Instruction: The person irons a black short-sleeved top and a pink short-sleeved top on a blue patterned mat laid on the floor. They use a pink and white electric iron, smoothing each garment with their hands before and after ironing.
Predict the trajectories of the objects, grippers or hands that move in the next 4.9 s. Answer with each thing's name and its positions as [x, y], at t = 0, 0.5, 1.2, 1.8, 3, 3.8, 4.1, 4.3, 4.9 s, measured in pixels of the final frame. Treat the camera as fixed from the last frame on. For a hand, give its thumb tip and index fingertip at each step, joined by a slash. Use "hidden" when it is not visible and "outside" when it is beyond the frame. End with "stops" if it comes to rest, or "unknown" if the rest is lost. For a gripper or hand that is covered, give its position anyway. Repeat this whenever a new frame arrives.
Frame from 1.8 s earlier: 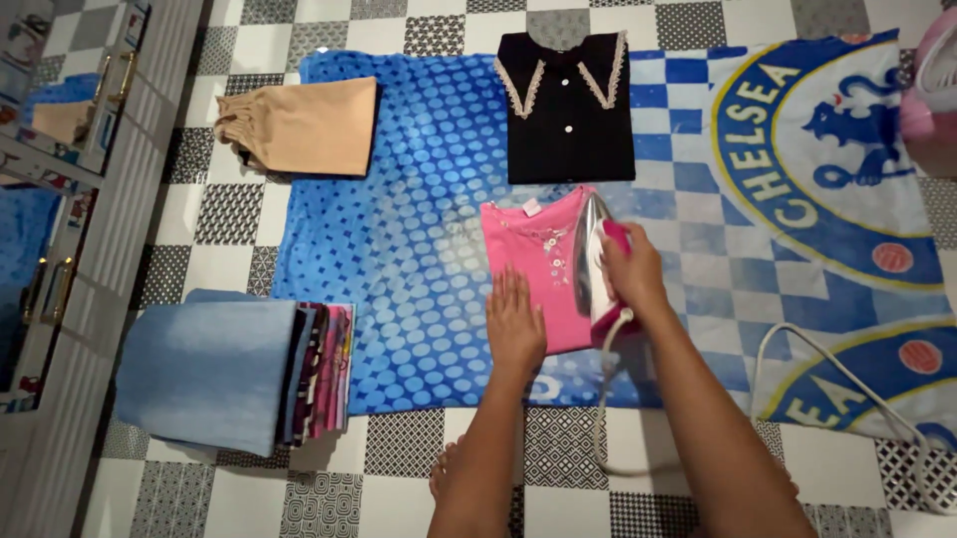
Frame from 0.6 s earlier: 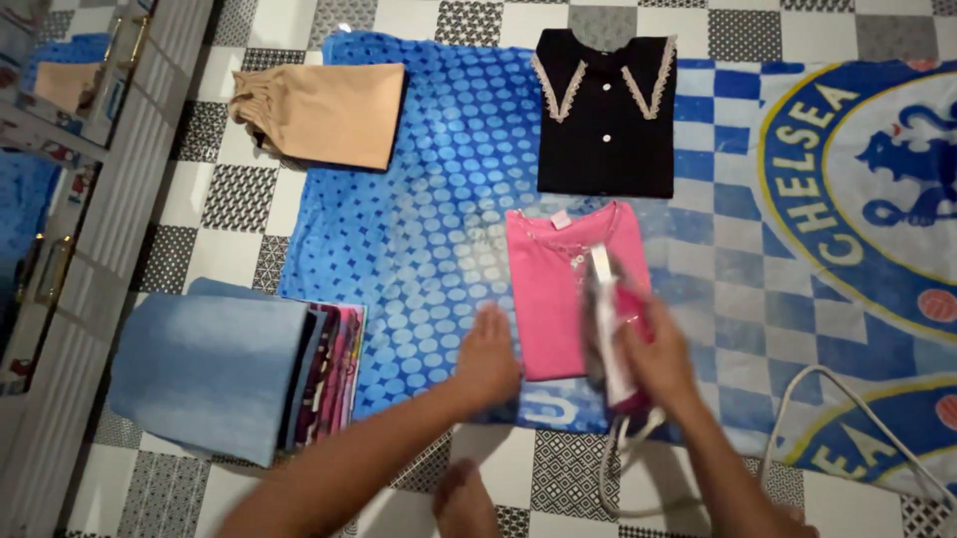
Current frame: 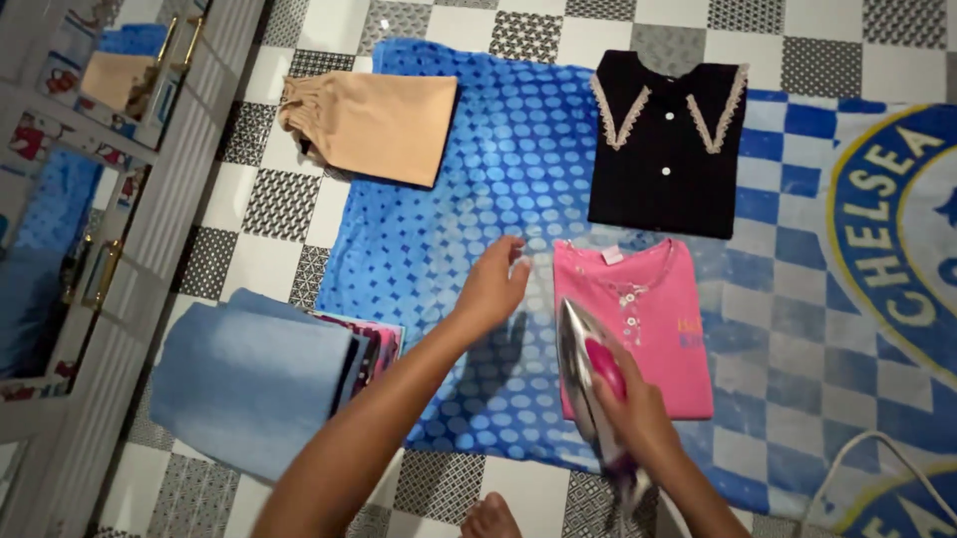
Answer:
pink and white electric iron: [595, 386] [656, 311] [720, 384] [578, 370] [580, 304] [685, 306] [687, 326] [693, 383] [590, 359]
left hand: [526, 267]/[523, 246] [567, 245]/[565, 237] [537, 243]/[536, 231] [491, 277]/[499, 266] [495, 281]/[506, 272] [608, 383]/[603, 332] [610, 384]/[607, 332] [602, 391]/[602, 341] [505, 338]/[489, 301]
right hand: [594, 380]/[600, 339] [675, 293]/[682, 276] [740, 355]/[756, 348] [563, 367]/[579, 328] [562, 301]/[573, 263] [696, 275]/[707, 258] [704, 300]/[713, 281] [704, 360]/[717, 333] [583, 364]/[595, 324]

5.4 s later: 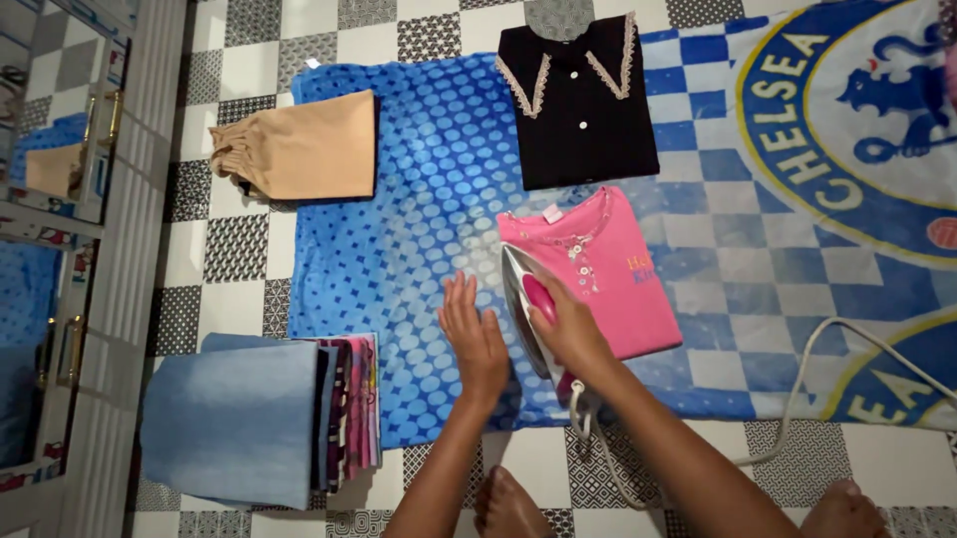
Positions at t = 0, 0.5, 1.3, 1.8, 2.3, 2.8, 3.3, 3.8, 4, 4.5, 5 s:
pink and white electric iron: [537, 314] [539, 333] [558, 341] [626, 316] [637, 263] [671, 344] [531, 275] [528, 266] [546, 316] [576, 360] [631, 252]
left hand: [488, 311]/[474, 279] [493, 312]/[485, 283] [497, 308]/[491, 277] [572, 336]/[557, 297] [578, 347]/[567, 300] [548, 364]/[531, 324] [480, 360]/[450, 329] [443, 367]/[411, 340] [437, 385]/[411, 356] [504, 341]/[468, 308] [577, 360]/[562, 316]
right hand: [529, 315]/[533, 275] [532, 335]/[529, 294] [547, 340]/[540, 300] [619, 301]/[627, 269] [636, 229]/[646, 213] [685, 318]/[700, 300] [521, 267]/[526, 234] [517, 258]/[521, 227] [541, 311]/[542, 270] [571, 357]/[574, 319] [631, 227]/[638, 207]

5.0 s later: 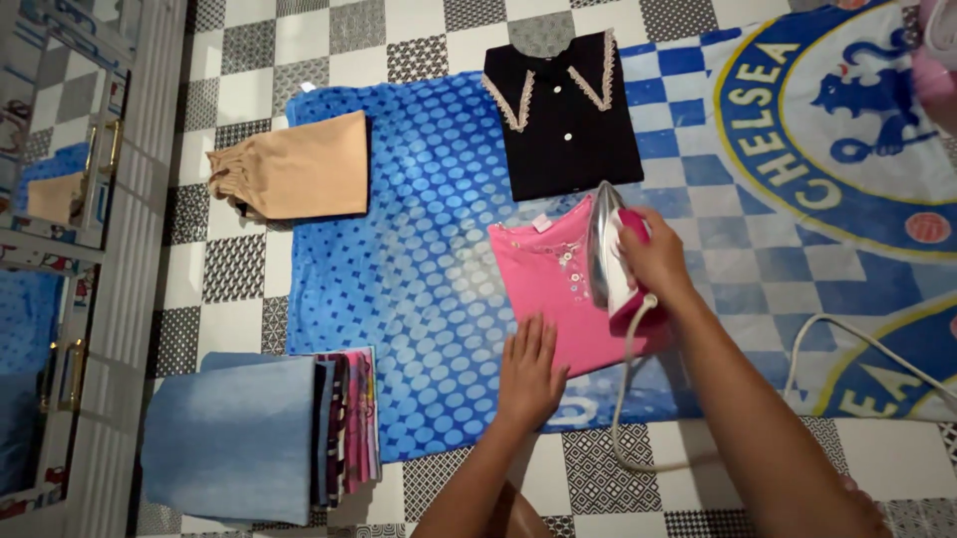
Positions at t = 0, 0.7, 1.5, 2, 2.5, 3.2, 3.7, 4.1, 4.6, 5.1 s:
pink and white electric iron: [618, 257] [677, 333] [563, 378] [620, 301] [630, 281] [580, 352] [558, 359] [532, 328] [528, 325] [532, 343]
left hand: [570, 365]/[554, 322] [558, 376]/[536, 340] [566, 252]/[548, 200] [571, 325]/[547, 294] [572, 326]/[546, 291] [491, 358]/[458, 339] [449, 374]/[412, 363] [448, 376]/[415, 362] stops
right hand: [617, 233]/[623, 213] [676, 312]/[682, 286] [544, 373]/[538, 337] [623, 284]/[635, 264] [628, 261]/[637, 243] [578, 345]/[582, 313] [544, 355]/[552, 319] [519, 327]/[525, 294] [517, 323]/[521, 289] [523, 340]/[526, 303]

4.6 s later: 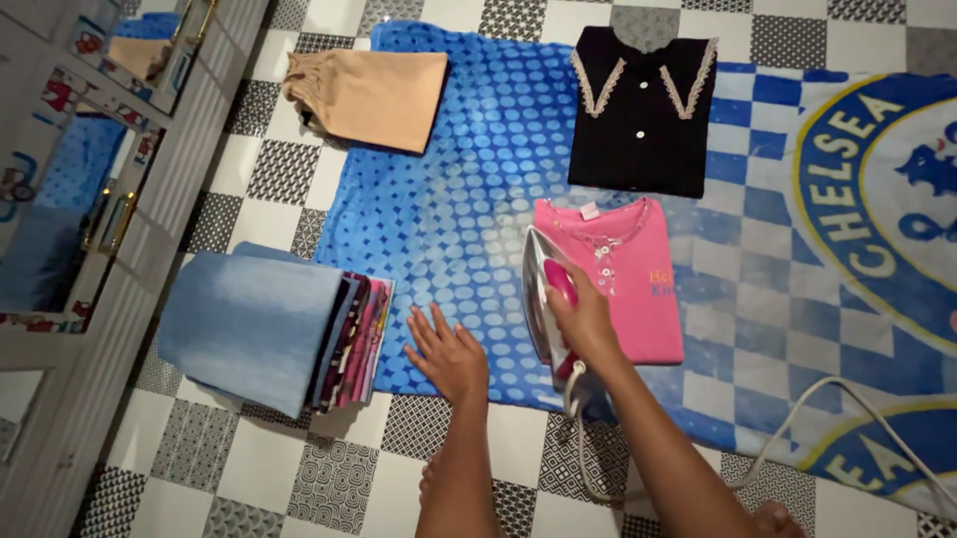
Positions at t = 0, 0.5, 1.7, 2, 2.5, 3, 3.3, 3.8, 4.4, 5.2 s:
pink and white electric iron: [552, 300] [550, 319] [658, 301] [687, 363] [557, 314] [560, 327] [563, 332] [650, 305] [657, 286] [702, 358]
left hand: [459, 329]/[433, 306] [459, 331]/[436, 306] [558, 326]/[552, 299] [544, 338]/[542, 312] [469, 345]/[452, 321] [468, 342]/[454, 319] [469, 341]/[454, 319] [587, 329]/[570, 293] [568, 332]/[559, 306] [536, 339]/[518, 313]
right hand: [543, 295]/[555, 265] [542, 313]/[554, 281] [666, 280]/[681, 264] [697, 336]/[712, 322] [548, 303]/[560, 275] [551, 315]/[564, 283] [547, 321]/[559, 286] [652, 288]/[662, 266] [661, 271]/[671, 255] [718, 329]/[732, 320]

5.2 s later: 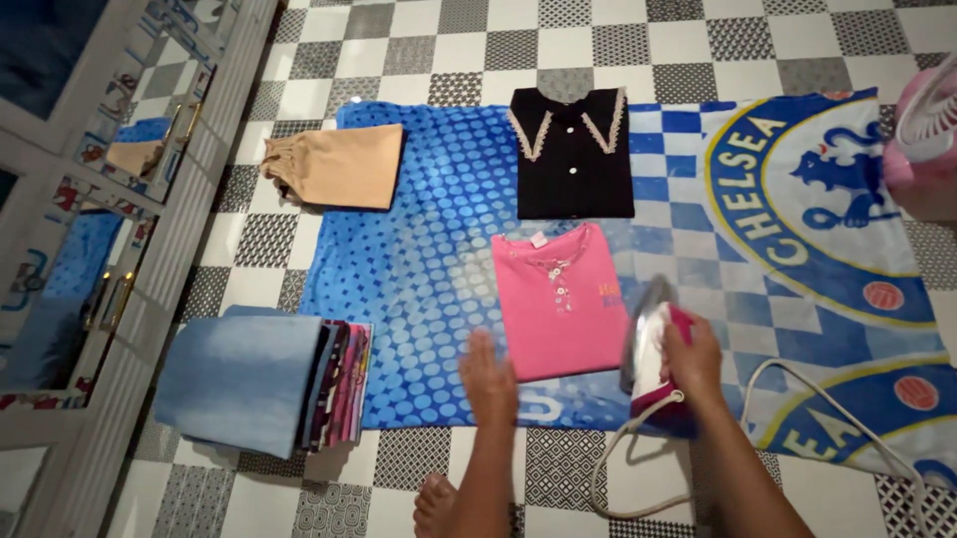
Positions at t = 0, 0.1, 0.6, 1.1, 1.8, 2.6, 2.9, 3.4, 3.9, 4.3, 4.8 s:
pink and white electric iron: [655, 354] [651, 351] [513, 310] [516, 321] [523, 337] [515, 310] [497, 276] [496, 275] [515, 346] [580, 356] [592, 291]
left hand: [507, 358]/[487, 336] [481, 361]/[456, 342] [466, 372]/[451, 345] [465, 373]/[453, 346] [464, 372]/[453, 346] [462, 373]/[452, 347] [462, 373]/[452, 347] [461, 373]/[452, 348] [460, 375]/[452, 349] [528, 334]/[516, 310] [546, 343]/[532, 309]
right hand: [662, 325]/[675, 316] [658, 322]/[674, 316] [503, 301]/[515, 277] [499, 316]/[512, 285] [507, 335]/[520, 302] [501, 307]/[512, 277] [485, 272]/[494, 246] [483, 270]/[493, 246] [500, 339]/[514, 307] [576, 351]/[592, 324] [592, 275]/[604, 260]

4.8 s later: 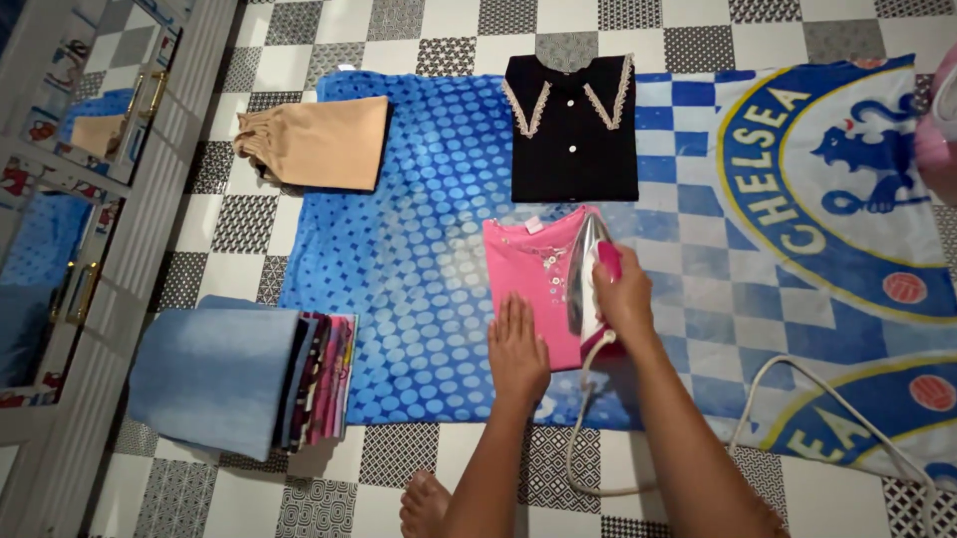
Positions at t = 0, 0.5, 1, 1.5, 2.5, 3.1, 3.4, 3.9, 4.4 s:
pink and white electric iron: [592, 282] [603, 269] [632, 334] [510, 322] [609, 288] [825, 209] [876, 240] [840, 250] [840, 250]
left hand: [542, 336]/[528, 300] [541, 337]/[528, 297] [529, 333]/[503, 300] [464, 289]/[442, 270] [559, 330]/[535, 290] [555, 330]/[534, 292] [535, 317]/[517, 287] [505, 233]/[501, 216] [520, 137]/[511, 141]
right hand: [593, 265]/[606, 248] [598, 251]/[611, 236] [638, 314]/[655, 304] [499, 313]/[509, 282] [611, 267]/[628, 251] [822, 217]/[845, 214] [905, 258]/[940, 251] [692, 233]/[701, 224] [653, 132]/[654, 126]

